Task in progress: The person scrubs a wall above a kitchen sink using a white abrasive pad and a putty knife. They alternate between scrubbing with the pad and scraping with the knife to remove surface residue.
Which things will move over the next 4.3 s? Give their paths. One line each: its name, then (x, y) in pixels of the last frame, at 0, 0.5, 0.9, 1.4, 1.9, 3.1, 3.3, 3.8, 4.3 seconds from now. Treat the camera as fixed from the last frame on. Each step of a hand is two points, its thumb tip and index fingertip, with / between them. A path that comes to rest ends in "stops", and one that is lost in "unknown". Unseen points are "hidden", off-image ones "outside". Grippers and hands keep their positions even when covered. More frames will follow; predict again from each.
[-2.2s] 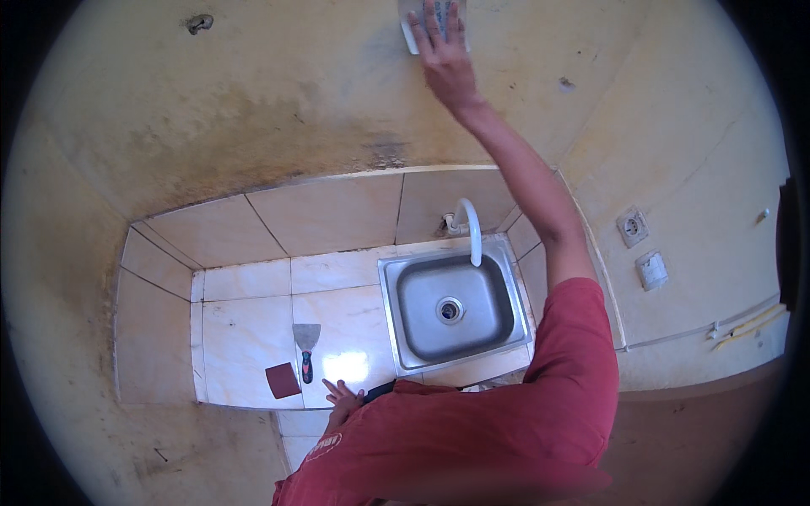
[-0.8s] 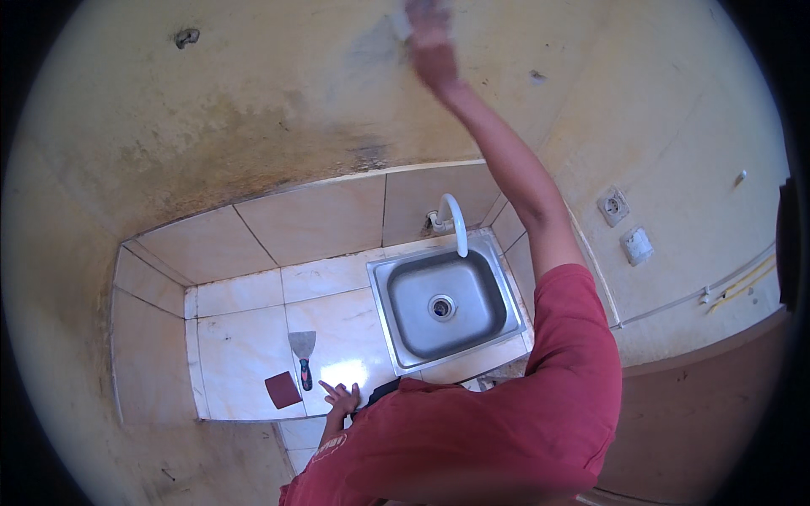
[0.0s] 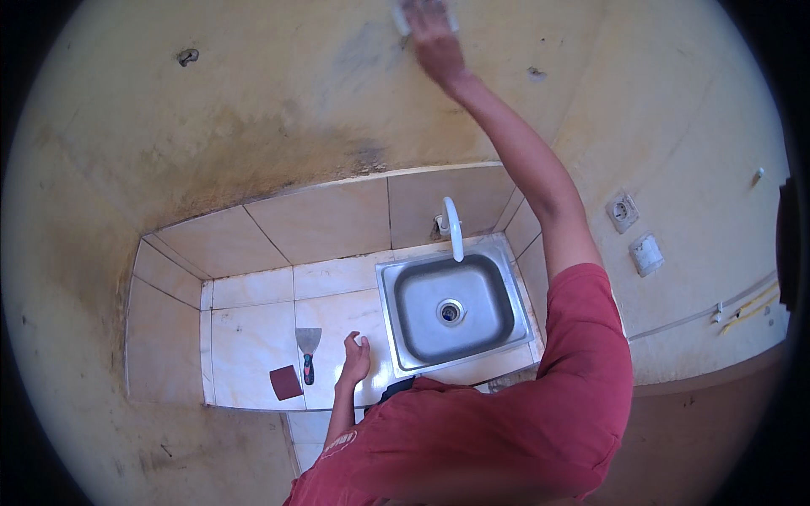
white abrasive sheet with blue print: (424, 13) (402, 24) (428, 10) hidden hidden (353, 32) outside (366, 19) (381, 42)
left hand: (364, 339)/(356, 335) (377, 366)/(352, 358) (373, 368)/(353, 359) (374, 367)/(356, 357) (375, 367)/(358, 357) (243, 200)/(250, 204) (217, 155)/(220, 160) (199, 48)/(192, 53) (188, 57)/(184, 59)
right hand: (424, 25)/outside (412, 34)/(395, 9) (436, 17)/outside (414, 10)/outside (363, 4)/outside (357, 48)/(334, 17) (373, 18)/outside (376, 42)/(341, 13) (391, 61)/(361, 36)

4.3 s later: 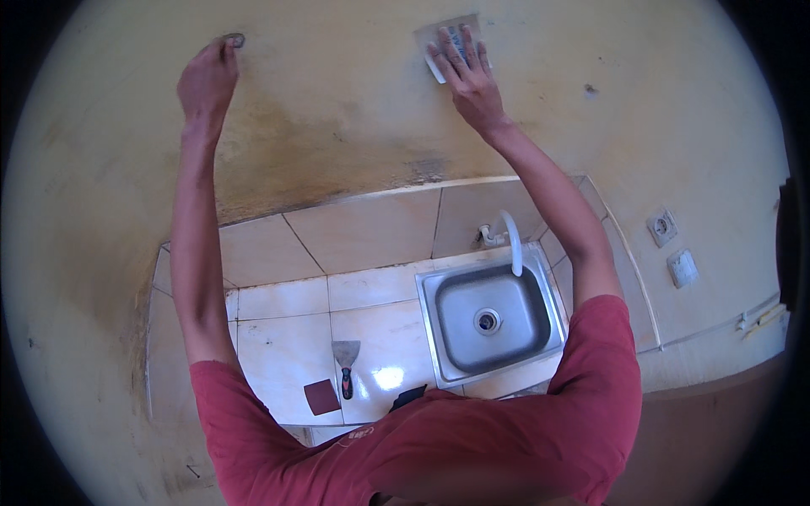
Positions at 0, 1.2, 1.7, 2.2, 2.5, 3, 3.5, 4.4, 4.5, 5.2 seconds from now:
white abrasive sheet with blue print: (452, 47) (460, 64) (468, 52) (496, 27) (467, 64) (467, 61) (473, 54) (487, 42) (488, 45) (490, 64)
left hand: (231, 42)/(224, 45) (432, 388)/(398, 368) (431, 386)/(397, 365) (429, 383)/(395, 361) (424, 240)/(422, 222) (476, 74)/(462, 37) (490, 59)/(469, 19) (499, 53)/(489, 11) (498, 19)/outside (500, 72)/(490, 32)
right hand: (459, 67)/(433, 38) (455, 77)/(454, 48) (466, 69)/(458, 38) (470, 54)/(472, 23) (448, 94)/(453, 53) (558, 119)/(562, 82) (568, 288)/(564, 271) (528, 349)/(528, 338) stops

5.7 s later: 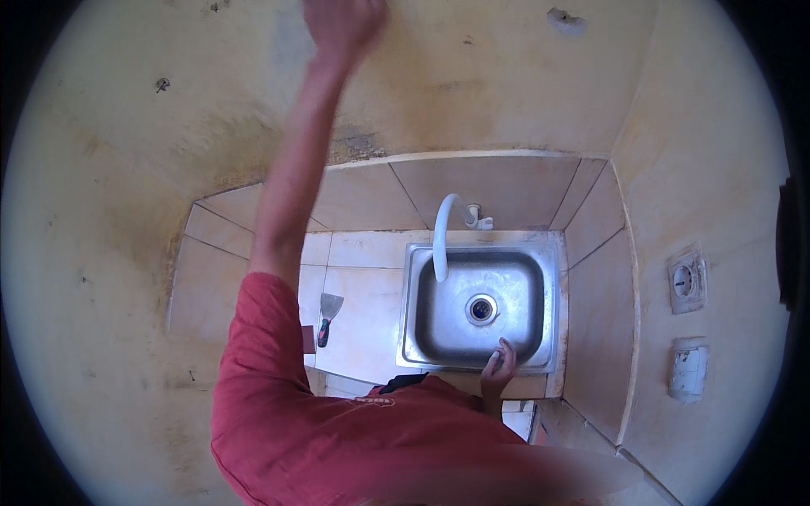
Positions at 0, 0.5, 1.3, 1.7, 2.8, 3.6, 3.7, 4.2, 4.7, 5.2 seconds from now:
white abrasive sheet with blue print: hidden hidden hidden outside (372, 13) (397, 14) (395, 9) outside outside outside
left hand: outside outside outside (363, 11)/outside (357, 29)/outside (395, 28)/outside outside outside outside outside
right hand: (500, 354)/(505, 341) (499, 341)/(504, 326) (510, 335)/(512, 322) (507, 330)/(510, 316) (506, 334)/(507, 321) (506, 349)/(511, 330) (509, 347)/(514, 330) (510, 341)/(516, 322) (513, 343)/(518, 324) (510, 331)/(514, 314)

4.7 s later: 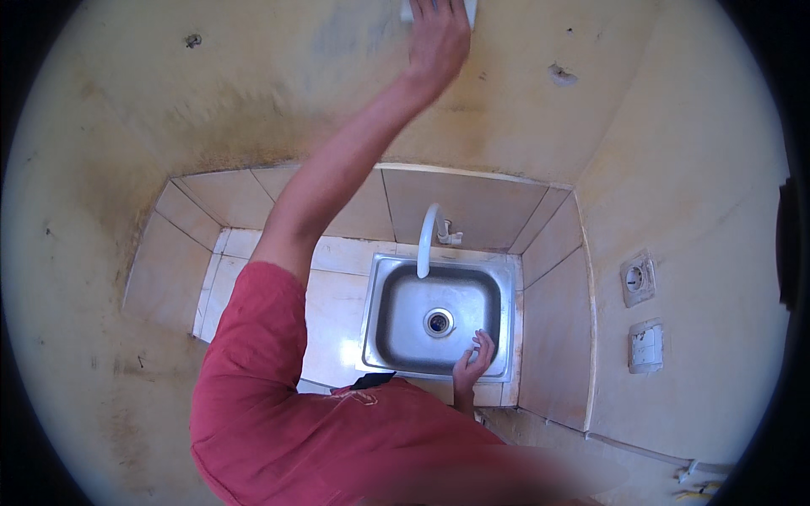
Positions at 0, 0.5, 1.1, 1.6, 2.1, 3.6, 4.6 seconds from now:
white abrasive sheet with blue print: (439, 9) (455, 16) hidden hidden (477, 24) (465, 38) (422, 76)
left hand: (448, 16)/outside (461, 34)/outside outside outside (476, 36)/outside (434, 68)/(450, 18) (345, 337)/(317, 332)
right hand: (473, 348)/(479, 331) (473, 335)/(479, 320) (482, 331)/(487, 315) (487, 337)/(491, 324) (484, 338)/(490, 323) (438, 69)/(467, 31) (429, 84)/(410, 57)

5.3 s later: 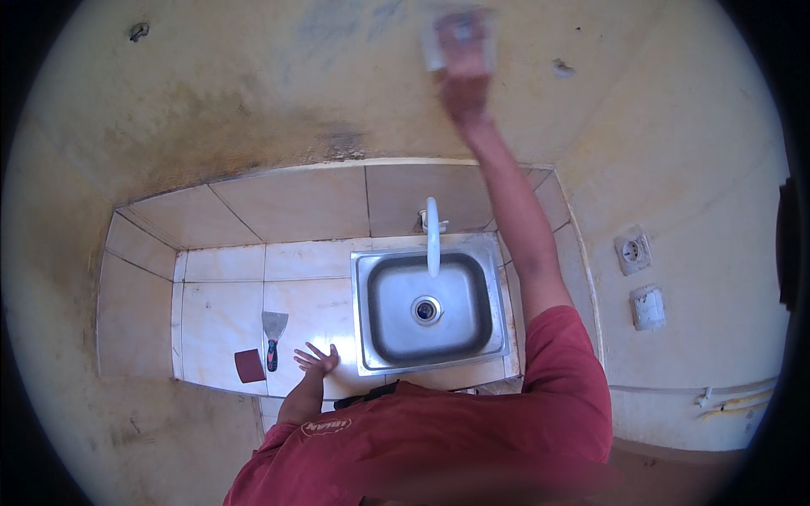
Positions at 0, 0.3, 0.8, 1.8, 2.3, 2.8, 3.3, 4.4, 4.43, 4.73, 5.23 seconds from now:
white abrasive sheet with blue print: (458, 40) (487, 27) (404, 74) (428, 48) (385, 75) (451, 38) (421, 51) (480, 17) (473, 27) (480, 31) (460, 28)
right hand: (439, 58)/(425, 29) (446, 49)/(435, 21) (414, 78)/(388, 60) (411, 75)/(393, 48) (392, 87)/(365, 66) (425, 59)/(410, 33) (406, 69)/(392, 41) (450, 33)/(447, 0) (448, 33)/(445, 1) (466, 27)/outside (452, 26)/outside

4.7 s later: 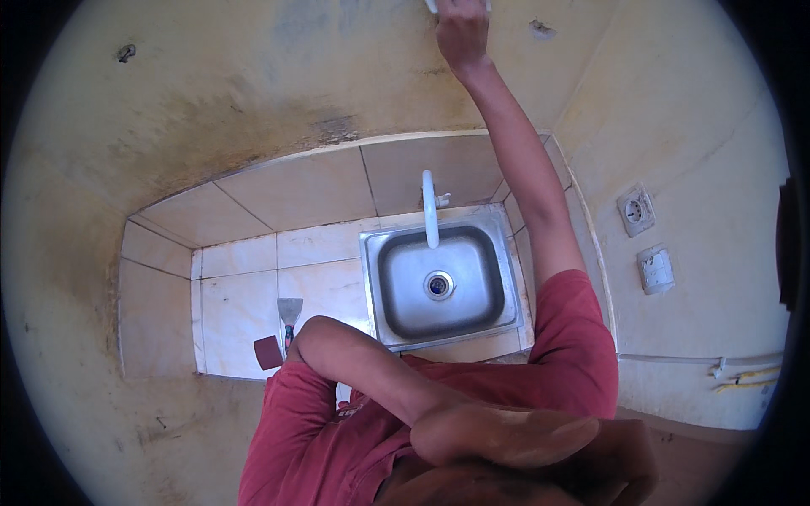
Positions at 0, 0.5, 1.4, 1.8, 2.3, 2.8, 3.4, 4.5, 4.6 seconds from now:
white abrasive sheet with blue print: (456, 4) (435, 3) outside outside outside (447, 15) outside outside outside
left hand: (565, 408)/(608, 487) (547, 412)/(593, 478) (514, 434)/(544, 469) (516, 418)/outside (506, 427)/(544, 480) (298, 333)/(546, 377) (367, 323)/(330, 316) (365, 314)/(333, 314) (363, 314)/(332, 314)
right hand: (442, 1)/outside (427, 2)/outside outside outside (441, 1)/outside (437, 37)/outside outside outside (419, 13)/outside

